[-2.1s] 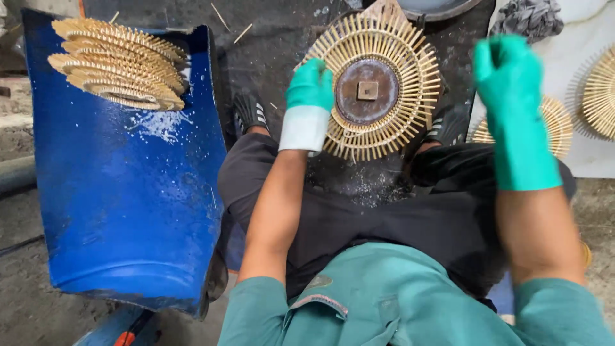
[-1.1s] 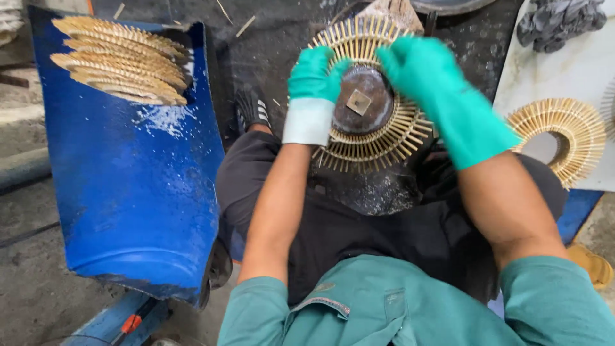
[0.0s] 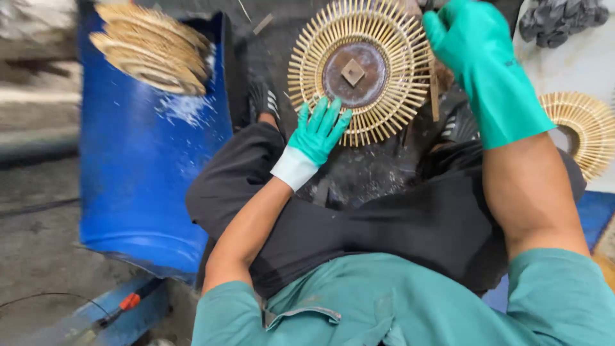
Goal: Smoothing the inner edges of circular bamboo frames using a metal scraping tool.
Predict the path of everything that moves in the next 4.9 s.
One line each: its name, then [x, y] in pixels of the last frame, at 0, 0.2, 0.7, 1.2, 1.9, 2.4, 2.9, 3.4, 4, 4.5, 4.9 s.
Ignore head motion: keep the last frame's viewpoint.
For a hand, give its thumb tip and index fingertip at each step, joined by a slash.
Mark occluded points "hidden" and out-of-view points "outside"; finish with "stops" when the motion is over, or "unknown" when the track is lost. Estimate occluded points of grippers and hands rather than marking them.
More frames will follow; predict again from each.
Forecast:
spoked bamboo frame with wooden center disc: [357, 73] [360, 78] [336, 70] [349, 78] [352, 83] [358, 86] [348, 75] [352, 75] [329, 78] [350, 74] [344, 69]
left hand: [334, 151]/[345, 114] [323, 133]/[343, 111] [273, 103]/[258, 84] [301, 106]/[294, 93] [373, 118]/[375, 56] [359, 126]/[377, 71] [347, 102]/[356, 59] [352, 85]/[339, 64] [299, 85]/[305, 69] [274, 75]/[287, 80] [305, 71]/[276, 36]
right hand: [431, 19]/[443, 25] [448, 22]/[462, 30] [412, 40]/[411, 44] [397, 48]/[419, 51] [406, 59]/[426, 65] [419, 72]/[446, 74] [444, 26]/[463, 26] [450, 20]/[465, 20] [422, 32]/[416, 26] [413, 46]/[414, 58] [446, 18]/[450, 15]

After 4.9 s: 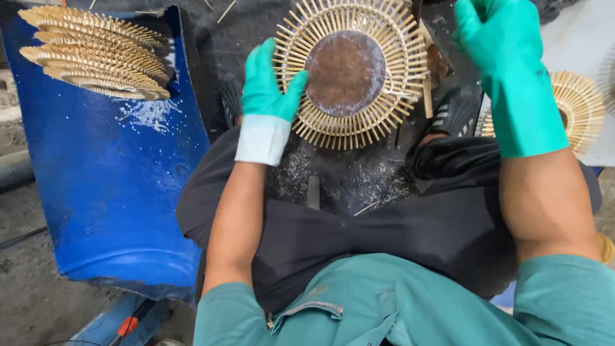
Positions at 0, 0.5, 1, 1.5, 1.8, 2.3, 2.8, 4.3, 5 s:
spoked bamboo frame with wooden center disc: [347, 73] [356, 74] [356, 88] [355, 80] [361, 90] [361, 80] [365, 87] [365, 76] [364, 74]
left hand: [303, 77]/[267, 40] [313, 75]/[276, 45] [331, 90]/[294, 43] [373, 70]/[347, 14] [361, 86]/[323, 35] [363, 78]/[327, 20] [363, 77]/[319, 26] [357, 94]/[312, 38] [354, 95]/[309, 41]
right hand: [462, 11]/[465, 6] [428, 52]/[441, 57] [410, 24]/[427, 34] [373, 22]/[395, 20] outside [393, 31]/[418, 34] [395, 45]/[425, 48] [404, 24]/[429, 33] [408, 18]/[428, 25]

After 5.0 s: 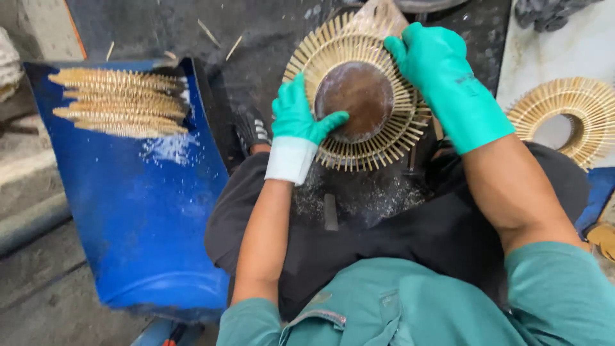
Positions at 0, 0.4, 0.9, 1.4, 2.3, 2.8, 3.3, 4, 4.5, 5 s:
spoked bamboo frame with wooden center disc: [355, 96] [353, 99] [353, 102] [342, 102] [334, 115] [345, 116] [345, 124] [353, 121] [402, 108] [415, 106]
dark metal machete: hidden hidden hidden hidden hidden hidden hidden hidden [404, 71] [422, 58]
left hand: [346, 118]/[298, 71] [338, 107]/[289, 66] [339, 118]/[289, 79] [325, 112]/[278, 78] [341, 109]/[288, 67] [346, 127]/[297, 83] [336, 118]/[295, 81] [344, 121]/[302, 77] [357, 119]/[317, 70] [362, 112]/[317, 63]
right hand: [393, 40]/[414, 43] [405, 38]/[425, 42] [395, 36]/[417, 42] [407, 42]/[425, 50] [377, 54]/[403, 54] [364, 53]/[390, 51] [386, 45]/[409, 47] [438, 43]/[460, 33] [393, 108]/[434, 74] [400, 106]/[432, 78]

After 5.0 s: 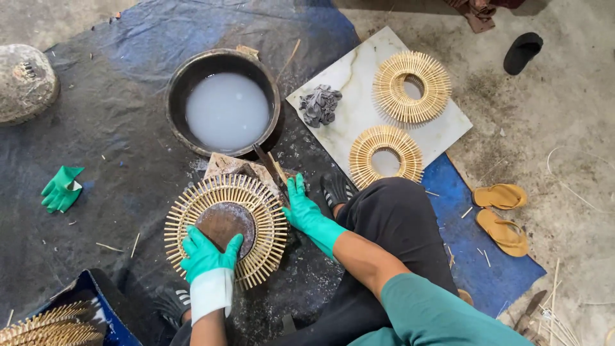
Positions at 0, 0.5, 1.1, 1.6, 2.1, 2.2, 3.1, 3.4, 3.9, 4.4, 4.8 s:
spoked bamboo frame with wooden center disc: [227, 230] [233, 240] [124, 310] [124, 310] [156, 261] [153, 262] [144, 264] [144, 259] stops
dark metal machete: [275, 173] [270, 156] [245, 168] [228, 174] [253, 170] [252, 170] [256, 170] [260, 166] [265, 164] [263, 168] [268, 165]
flat bamboo stick: [280, 171] [275, 167] [223, 232] [207, 217] [250, 199] [248, 199] [252, 201] [249, 195] [253, 195] [255, 199] [253, 192]
left hand: [242, 238]/[187, 228] [237, 233]/[191, 220] [196, 231]/[194, 222] [210, 234]/[183, 222] [228, 252]/[178, 226] [227, 251]/[176, 224] [227, 251]/[180, 220] [227, 246]/[175, 223] [226, 254]/[186, 223] [230, 252]/[188, 220] [230, 254]/[192, 219]
right hand: [285, 209]/[292, 179] [280, 182]/[283, 177] [258, 199]/[257, 183] [227, 209]/[233, 205] [261, 190]/[272, 183] [261, 190]/[271, 182] [267, 190]/[274, 181] [265, 184]/[274, 177] [270, 185]/[280, 178] [270, 187]/[279, 181] [270, 183]/[280, 176]

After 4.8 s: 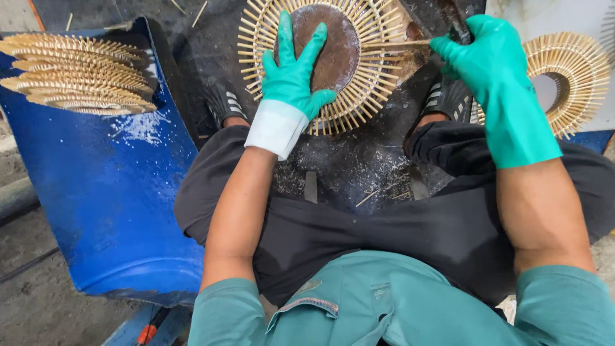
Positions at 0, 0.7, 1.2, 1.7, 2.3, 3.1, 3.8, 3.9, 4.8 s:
spoked bamboo frame with wooden center disc: [319, 50] [315, 48] [333, 51] [328, 50] [317, 67] [315, 71] [328, 68] [329, 67] [323, 71]
dark metal machete: [454, 17] [446, 27] [459, 26] [460, 30] [558, 100] [488, 155] [476, 44] [477, 45] [468, 45]
flat bamboo stick: [397, 44] [393, 50] [404, 46] [401, 46] [453, 67] [354, 113] [406, 55] [404, 60] [398, 59]
left hand: [331, 101]/[325, 31] [333, 87]/[316, 17] [339, 90]/[321, 25] [338, 85]/[316, 20] [343, 81]/[320, 22] [339, 87]/[326, 29] [341, 88]/[324, 27] [340, 91]/[326, 30] [337, 94]/[326, 31]
right hand: [436, 45]/[450, 44] [430, 54]/[440, 52] [440, 47]/[453, 44] [438, 50]/[450, 47] [500, 80]/[496, 64] [397, 115]/[395, 98] [440, 63]/[450, 68] [438, 67]/[448, 71] [435, 63]/[443, 67]

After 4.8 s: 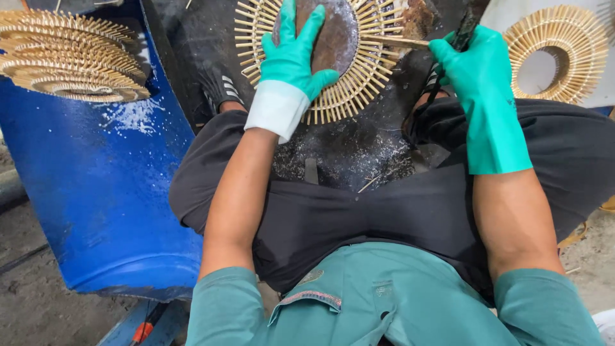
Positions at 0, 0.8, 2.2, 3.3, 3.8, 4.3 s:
spoked bamboo frame with wooden center disc: [319, 40] [313, 44] [311, 37] [309, 39] [310, 32] [315, 29]
dark metal machete: [468, 24] [506, 50] [521, 63] [472, 22] [512, 65] [507, 83]
flat bamboo stick: [396, 40] [381, 38] [368, 60] [386, 47] [366, 56] [355, 71]
left hand: [333, 78]/[321, 10] [331, 72]/[314, 10] [316, 64]/[314, 18] [327, 70]/[312, 3] stops
right hand: [433, 43]/[442, 48] [428, 34]/[416, 28] [421, 57]/[420, 46] [424, 52]/[432, 59] [422, 54]/[426, 41] [407, 66]/[410, 50]

